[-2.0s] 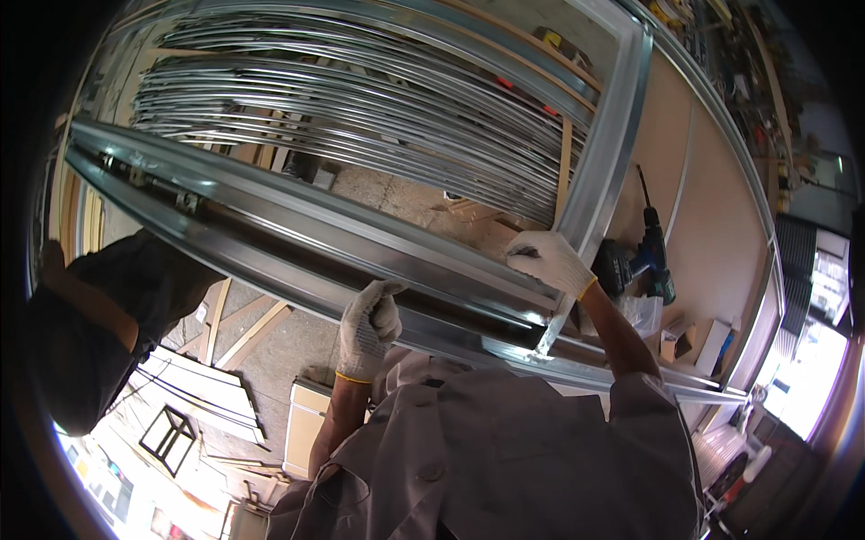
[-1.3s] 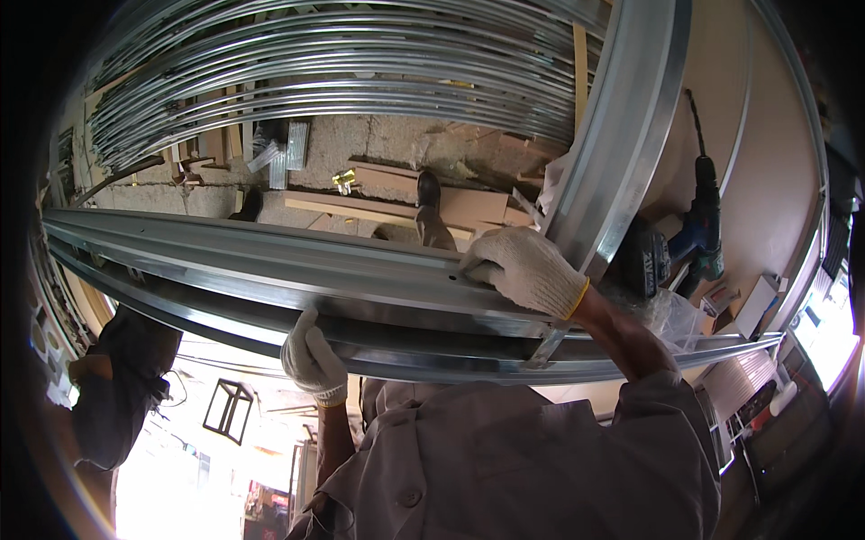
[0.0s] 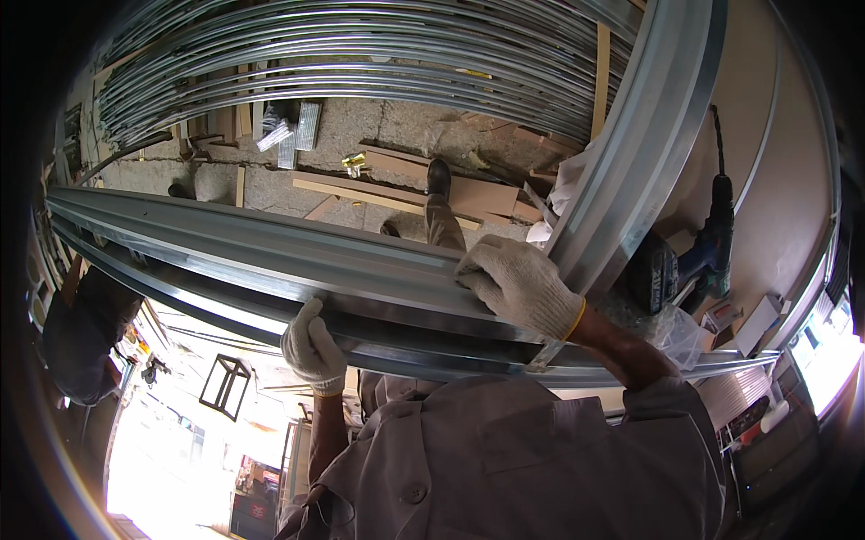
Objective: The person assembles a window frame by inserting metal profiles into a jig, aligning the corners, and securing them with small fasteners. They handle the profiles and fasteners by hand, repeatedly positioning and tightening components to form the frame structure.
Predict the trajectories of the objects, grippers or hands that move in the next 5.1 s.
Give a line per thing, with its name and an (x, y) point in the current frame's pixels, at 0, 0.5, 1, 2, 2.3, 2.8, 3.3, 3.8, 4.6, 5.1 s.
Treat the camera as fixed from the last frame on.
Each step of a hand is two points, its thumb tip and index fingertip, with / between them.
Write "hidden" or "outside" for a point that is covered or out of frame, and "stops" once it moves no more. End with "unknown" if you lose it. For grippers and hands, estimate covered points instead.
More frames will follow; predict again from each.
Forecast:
right hand: (471, 281)/(472, 271) (470, 286)/(469, 278) (469, 278)/(469, 272) (484, 281)/(466, 274) (487, 282)/(464, 273) (476, 302)/(468, 278) (473, 274)/(468, 269) (478, 280)/(471, 269) (483, 285)/(467, 276) (475, 273)/(469, 269)

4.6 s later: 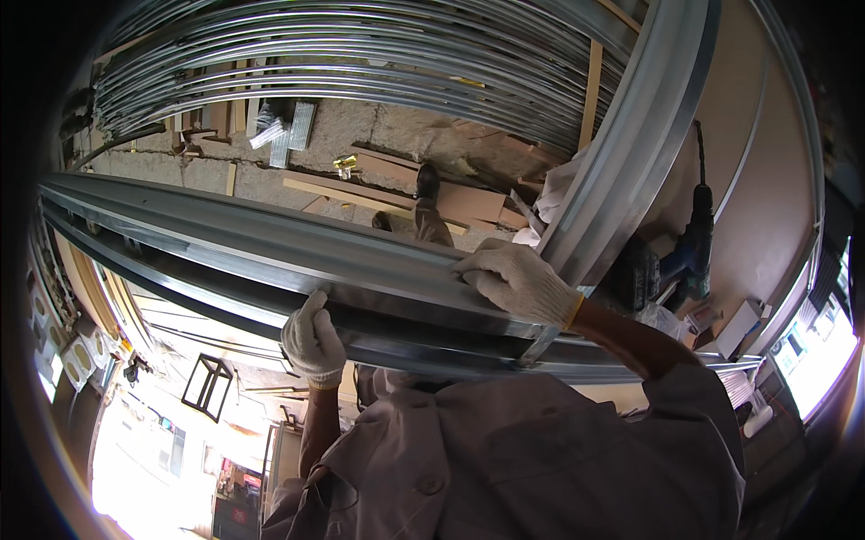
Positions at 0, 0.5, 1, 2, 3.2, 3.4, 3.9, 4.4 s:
right hand: (478, 282)/(462, 273) (470, 271)/(464, 267) (473, 276)/(462, 269) (473, 281)/(460, 277) (469, 275)/(469, 265) (471, 274)/(472, 264) (469, 276)/(461, 268) (500, 284)/(469, 271)

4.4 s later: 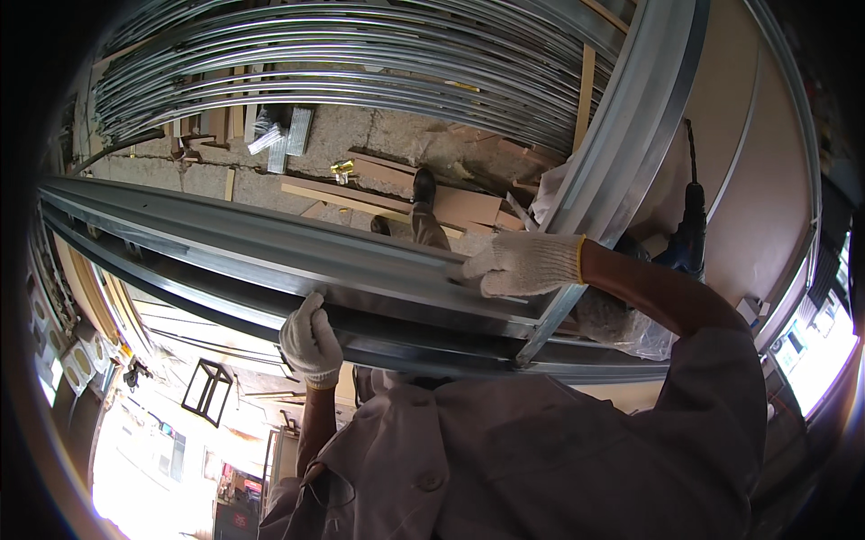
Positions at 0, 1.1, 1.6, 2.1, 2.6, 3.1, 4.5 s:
left hand: (314, 310)/(312, 295) (313, 307)/(312, 294) (313, 306)/(313, 293) (318, 307)/(318, 291) (420, 251)/(404, 246) (431, 249)/(430, 244) (442, 275)/(451, 270)
right hand: (494, 284)/(463, 272) (459, 269)/(456, 268) (454, 271)/(456, 268) (464, 274)/(461, 266) (463, 259)/(467, 247) (466, 262)/(463, 247) (484, 277)/(470, 260)

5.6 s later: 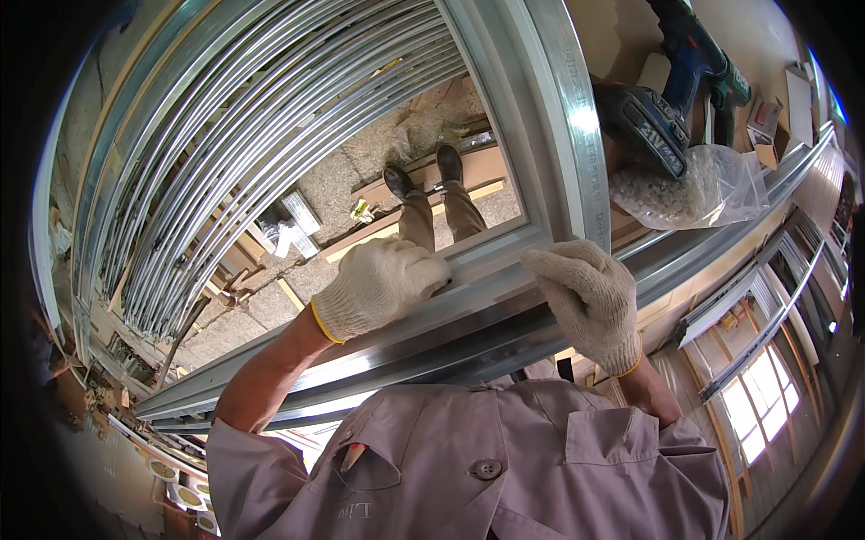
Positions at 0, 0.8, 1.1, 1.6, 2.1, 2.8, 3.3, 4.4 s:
left hand: (428, 283)/(435, 278) (432, 283)/(442, 272) (436, 286)/(450, 275) (440, 282)/(460, 264) (446, 274)/(459, 256) (458, 285)/(463, 251) (432, 285)/(429, 271) (446, 260)/(440, 249)
right hand: (545, 281)/(532, 260) (484, 281)/(460, 270) (475, 265)/(453, 258) (469, 273)/(468, 256) (464, 269)/(476, 256) (477, 247)/(461, 231) (454, 265)/(466, 258) (469, 239)/(477, 231)

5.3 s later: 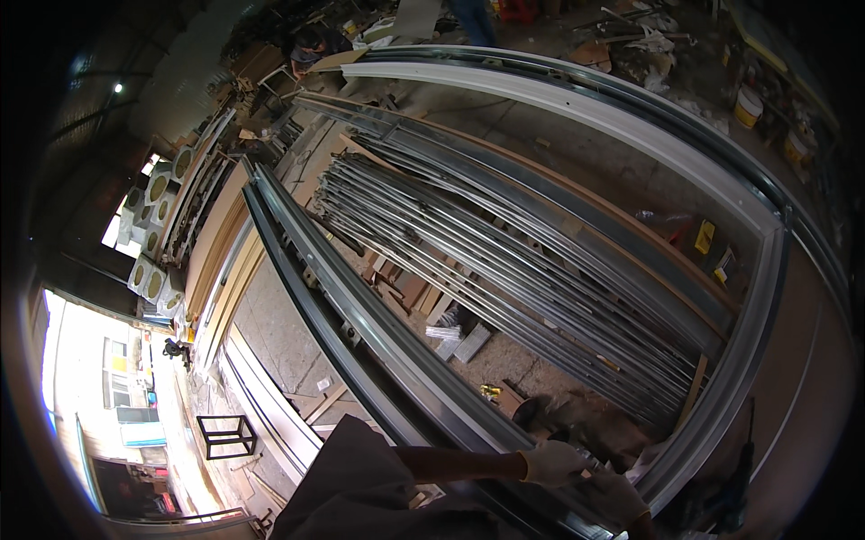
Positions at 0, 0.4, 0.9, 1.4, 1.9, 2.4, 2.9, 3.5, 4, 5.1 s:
left hand: (582, 480)/(572, 473) (575, 476)/(570, 469) (566, 472)/(563, 465) (573, 468)/(574, 462) (584, 457)/(578, 454) (542, 464)/(543, 451) (518, 507)/(532, 488) (412, 501)/(415, 484) (403, 482)/(405, 475) (572, 507)/(581, 493)
right hand: (584, 490)/(578, 480) (581, 487)/(579, 482) (575, 482)/(573, 483) (581, 485)/(579, 472) (587, 478)/(590, 473) (609, 460)/(613, 451) (523, 511)/(518, 502) (434, 499)/(415, 492) (254, 482)/(230, 457) (597, 473)/(574, 475)

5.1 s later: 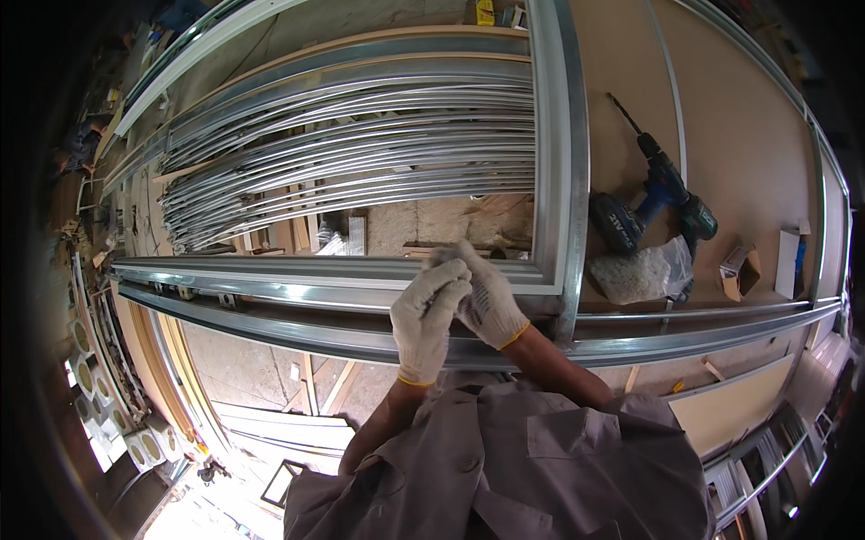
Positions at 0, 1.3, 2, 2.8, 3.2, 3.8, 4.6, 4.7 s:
left hand: (460, 289)/(458, 269) (487, 260)/(493, 255) (460, 275)/(476, 266) (455, 274)/(471, 269) (461, 275)/(471, 267) stops
right hand: (466, 241)/(442, 258) (580, 269)/(568, 274) (586, 309)/(578, 307) (591, 304)/(582, 305) stops

